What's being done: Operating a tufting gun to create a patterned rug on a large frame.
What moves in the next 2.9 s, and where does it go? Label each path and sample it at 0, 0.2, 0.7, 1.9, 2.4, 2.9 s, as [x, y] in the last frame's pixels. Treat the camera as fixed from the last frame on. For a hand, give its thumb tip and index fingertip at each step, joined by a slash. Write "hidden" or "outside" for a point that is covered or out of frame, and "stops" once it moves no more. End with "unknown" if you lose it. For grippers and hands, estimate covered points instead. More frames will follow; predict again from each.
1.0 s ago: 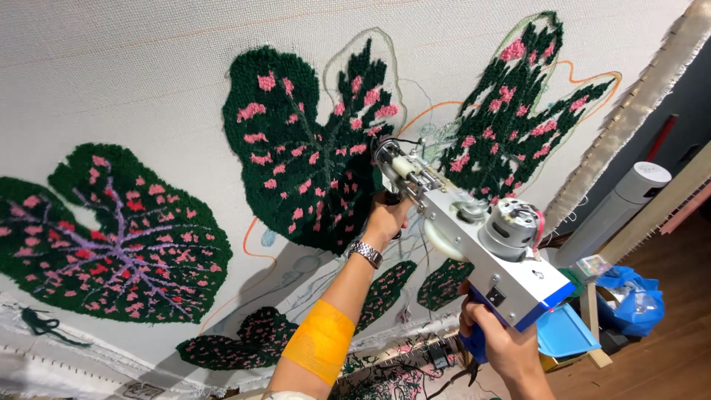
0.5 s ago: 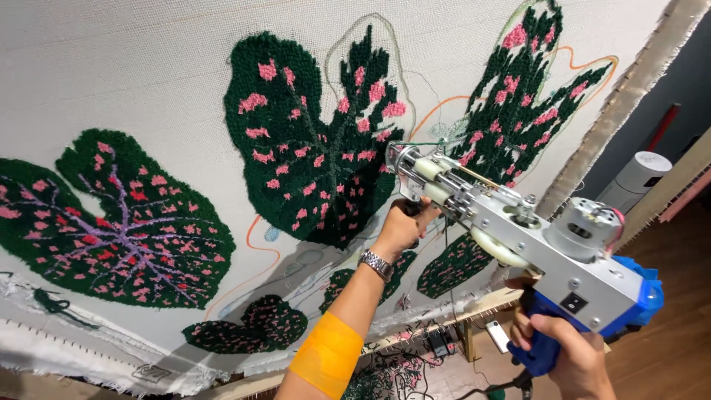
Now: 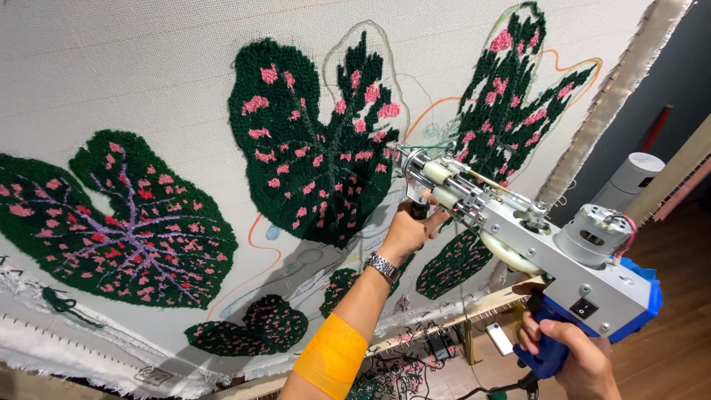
silver and blue tufting gun: [535, 250] [544, 252] [559, 250] [591, 259] [444, 249] [375, 287]
left hand: [446, 214]/[440, 205] [449, 214]/[444, 212] [462, 214]/[455, 214] [485, 232]/[476, 230] [373, 260]/[372, 260] [320, 303]/[317, 299]
right hand: [549, 325]/[534, 305] [556, 332]/[536, 301] [577, 333]/[553, 298] [624, 349]/[586, 304] [578, 238]/[498, 220] [399, 170]/[404, 161]

